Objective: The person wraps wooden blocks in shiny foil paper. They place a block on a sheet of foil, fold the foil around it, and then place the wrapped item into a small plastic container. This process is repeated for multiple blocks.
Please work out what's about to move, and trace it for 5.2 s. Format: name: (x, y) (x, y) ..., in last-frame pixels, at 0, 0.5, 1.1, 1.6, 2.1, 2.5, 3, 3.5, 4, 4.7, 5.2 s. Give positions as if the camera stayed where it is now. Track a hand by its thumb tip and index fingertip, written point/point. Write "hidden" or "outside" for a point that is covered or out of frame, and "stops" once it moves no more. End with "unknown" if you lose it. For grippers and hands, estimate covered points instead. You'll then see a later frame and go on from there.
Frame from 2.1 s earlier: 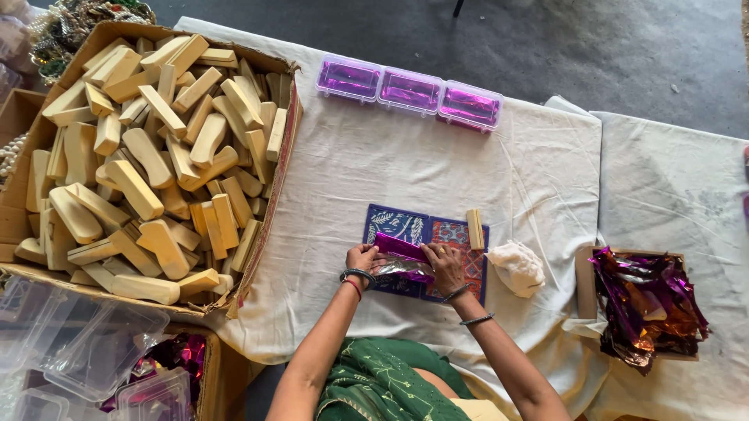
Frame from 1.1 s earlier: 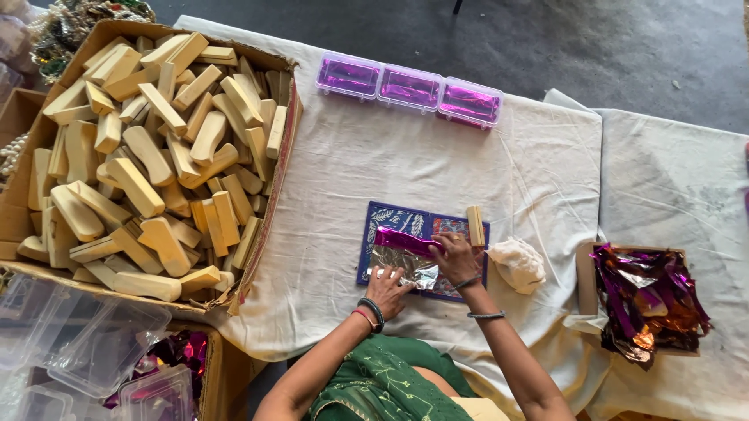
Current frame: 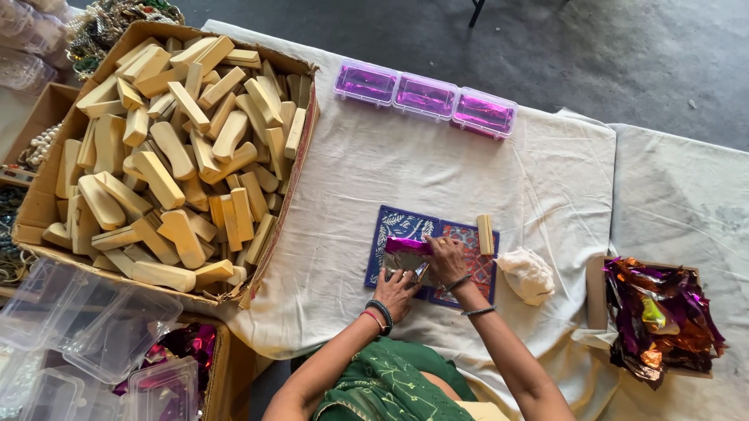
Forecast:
magenta foil-wrapped block: (408, 251) (412, 248) (414, 251) (412, 251) (414, 262) (423, 273) (427, 281) (424, 279) (421, 277) (419, 274) (419, 261)
left hand: (410, 309)/(420, 283) (409, 307)/(420, 284) (407, 308)/(420, 283) (407, 309)/(420, 283) (407, 310)/(418, 284) (454, 374)/(456, 369) outside outside outside (424, 301)/(425, 275) (398, 269)/(402, 250)
right hand: (424, 256)/(424, 233) (429, 253)/(431, 238) (429, 258)/(434, 239) (425, 256)/(429, 237) (429, 266)/(430, 253) (432, 281)/(433, 276) (432, 284)/(435, 263) (429, 281)/(432, 259) (430, 280)/(430, 262) (430, 280)/(427, 262) (426, 275)/(427, 255)

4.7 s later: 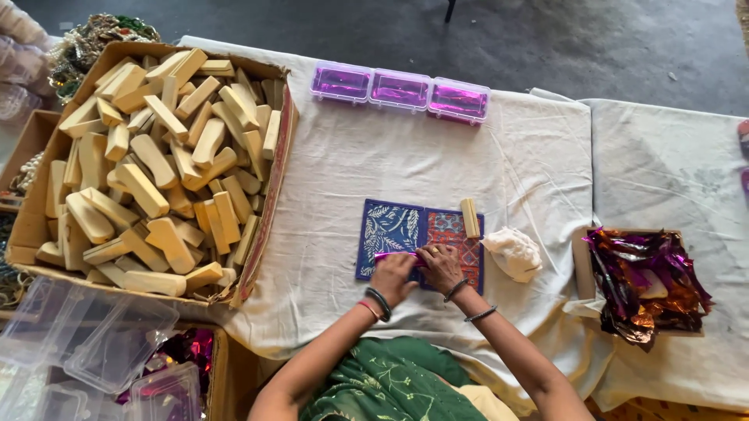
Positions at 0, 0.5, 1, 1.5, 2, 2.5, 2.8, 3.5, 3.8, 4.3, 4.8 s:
magenta foil-wrapped block: (404, 257) (405, 244) (402, 185) (403, 172) (415, 177) stops
pale wooden block: (470, 218) (470, 218) (470, 218) (470, 218) (465, 220) (451, 247) (459, 243) (459, 243) (460, 244) (463, 243) (467, 228)
magenta and silver foil sheet: hidden hidden hidden hidden hidden hidden hidden hidden hidden (202, 318) (283, 301)
crumpled magenta foil sheet: hidden hidden hidden hidden hidden hidden hidden hidden hidden (165, 386) outside
left hand: (415, 286)/(414, 261) (389, 258)/(392, 239) (386, 209)/(389, 190) (388, 202)/(378, 175) (413, 286)/(410, 261) (390, 300)/(388, 282) (322, 276)/(321, 285) (212, 338)/(196, 334) (211, 334)/(204, 334) (232, 322)/(226, 325) (343, 294)/(338, 278)
right hand: (422, 266)/(417, 249) (417, 262)/(416, 242) (414, 211)/(412, 193) (423, 206)/(428, 181) (460, 231)/(476, 217) (464, 256)/(463, 245) (467, 255)/(473, 238) (466, 256)/(475, 240) (466, 257)/(475, 241) (460, 256)/(476, 235) (330, 276)/(318, 264)

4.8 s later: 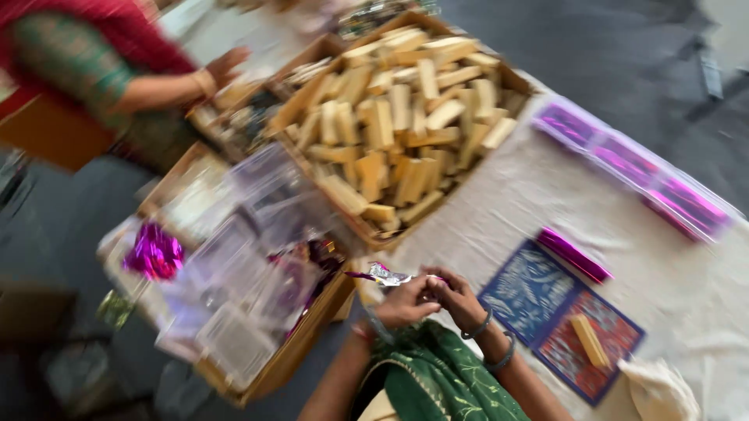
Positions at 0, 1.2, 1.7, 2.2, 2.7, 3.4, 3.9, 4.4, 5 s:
magenta and silver foil sheet: (386, 276) (420, 282) (408, 286) (406, 281) (431, 280) (458, 293) (490, 318) (502, 333) (494, 337)
crumpled magenta foil sheet: (154, 251) (133, 209) (156, 206) (182, 202) (324, 247) (313, 246) hidden hidden hidden
left hand: (437, 306)/(441, 291) (174, 216)/(122, 217) unknown
right hand: (434, 285)/(429, 268) (449, 275)/(446, 268) (436, 279)/(432, 272) (437, 273)/(436, 261) (458, 279)/(456, 272) (486, 293)/(484, 286) (518, 320)/(531, 303) (551, 350)/(554, 343) (529, 319)/(527, 314)

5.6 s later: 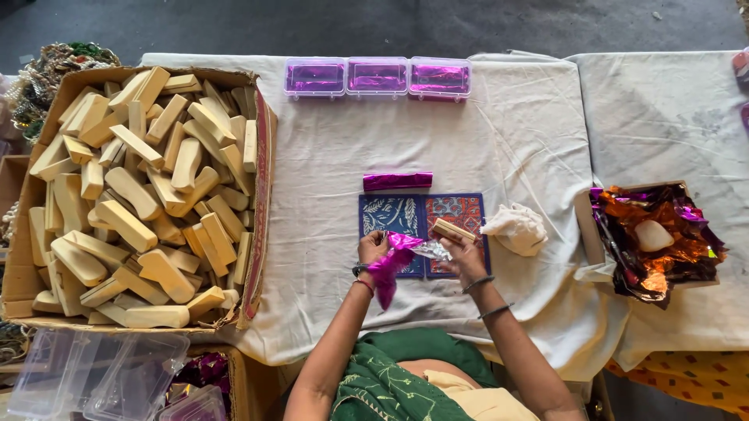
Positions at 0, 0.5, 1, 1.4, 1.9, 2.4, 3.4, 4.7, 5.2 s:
pale wooden block: (454, 232) (454, 232) (454, 232) (454, 232) (454, 232) (447, 225) (435, 257) (425, 225) (431, 217)
magenta and silver foil sheet: (401, 260) (413, 271) (409, 271) (414, 266) (417, 265) (417, 263) (416, 261) (409, 247) (404, 242)
left hand: (391, 233)/(390, 237) (383, 231)/(383, 236) (377, 233)/(375, 235) (390, 253)/(392, 246) (424, 266)/(414, 229) (428, 273)/(419, 231) (427, 273)/(418, 234) (420, 272)/(398, 224) (412, 269)/(414, 228)
right hand: (444, 242)/(446, 235) (444, 247)/(452, 237) (422, 254)/(436, 229) (425, 256)/(436, 228) (429, 256)/(438, 229) (452, 240)/(454, 221) (446, 265)/(453, 252) (430, 238)/(436, 226) (435, 229)/(443, 223)

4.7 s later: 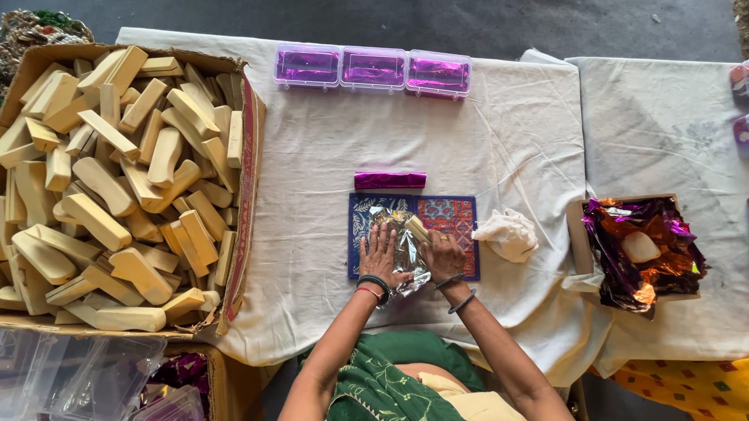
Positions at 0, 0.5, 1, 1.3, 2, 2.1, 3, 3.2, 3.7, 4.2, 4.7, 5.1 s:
pale wooden block: (420, 232) (427, 224) (375, 252) (364, 234) (411, 223) (417, 224) (401, 226) (398, 228) (418, 230) (418, 230) (418, 230) (467, 230)
magenta and silver foil sheet: (401, 251) (397, 246) (395, 233) (395, 235) (404, 249) (404, 248) (405, 259) (403, 259) (401, 259) (407, 260) (428, 260) (426, 257)
left hand: (411, 277)/(391, 227) (404, 274)/(407, 233) (405, 262)/(394, 244) (364, 237)/(379, 222) (413, 277)/(406, 235) (412, 277)/(412, 236) (416, 291)/(420, 253) (419, 296)/(419, 255) (417, 296)/(421, 255) (420, 294)/(420, 255) (426, 289)/(423, 256) (433, 291)/(421, 257)
right hand: (424, 244)/(430, 232) (429, 235)/(437, 229) (381, 265)/(386, 253) (367, 243)/(372, 230) (420, 233)/(424, 217) (424, 234)/(428, 219) (414, 233)/(409, 221) (411, 235)/(406, 223) (426, 225)/(431, 210) (434, 223)/(436, 220) (458, 226)/(462, 217) (438, 236)/(438, 228)

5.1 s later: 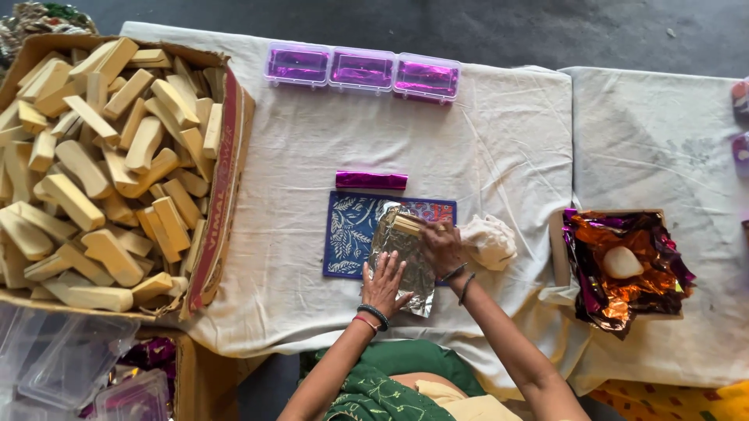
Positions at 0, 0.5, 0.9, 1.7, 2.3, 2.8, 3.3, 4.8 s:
pale wooden block: (411, 226) (396, 228) (375, 213) (389, 206) (379, 202) hidden hidden hidden
magenta and silver foil sheet: (407, 260) (404, 260) (403, 257) (398, 264) stops
left hand: (412, 295)/(403, 260) (402, 300)/(402, 264) (400, 285)/(396, 263) (391, 220)/(405, 205) (382, 224)/(386, 223) (377, 233)/(382, 231) (378, 234)/(382, 233) (381, 224)/(374, 223)
right hand: (419, 240)/(420, 231) (415, 242)/(415, 228) (413, 241)/(415, 225) (435, 230)/(435, 222) (433, 242)/(434, 237) (433, 252)/(431, 246) (412, 234)/(416, 226) (415, 246)/(415, 232)

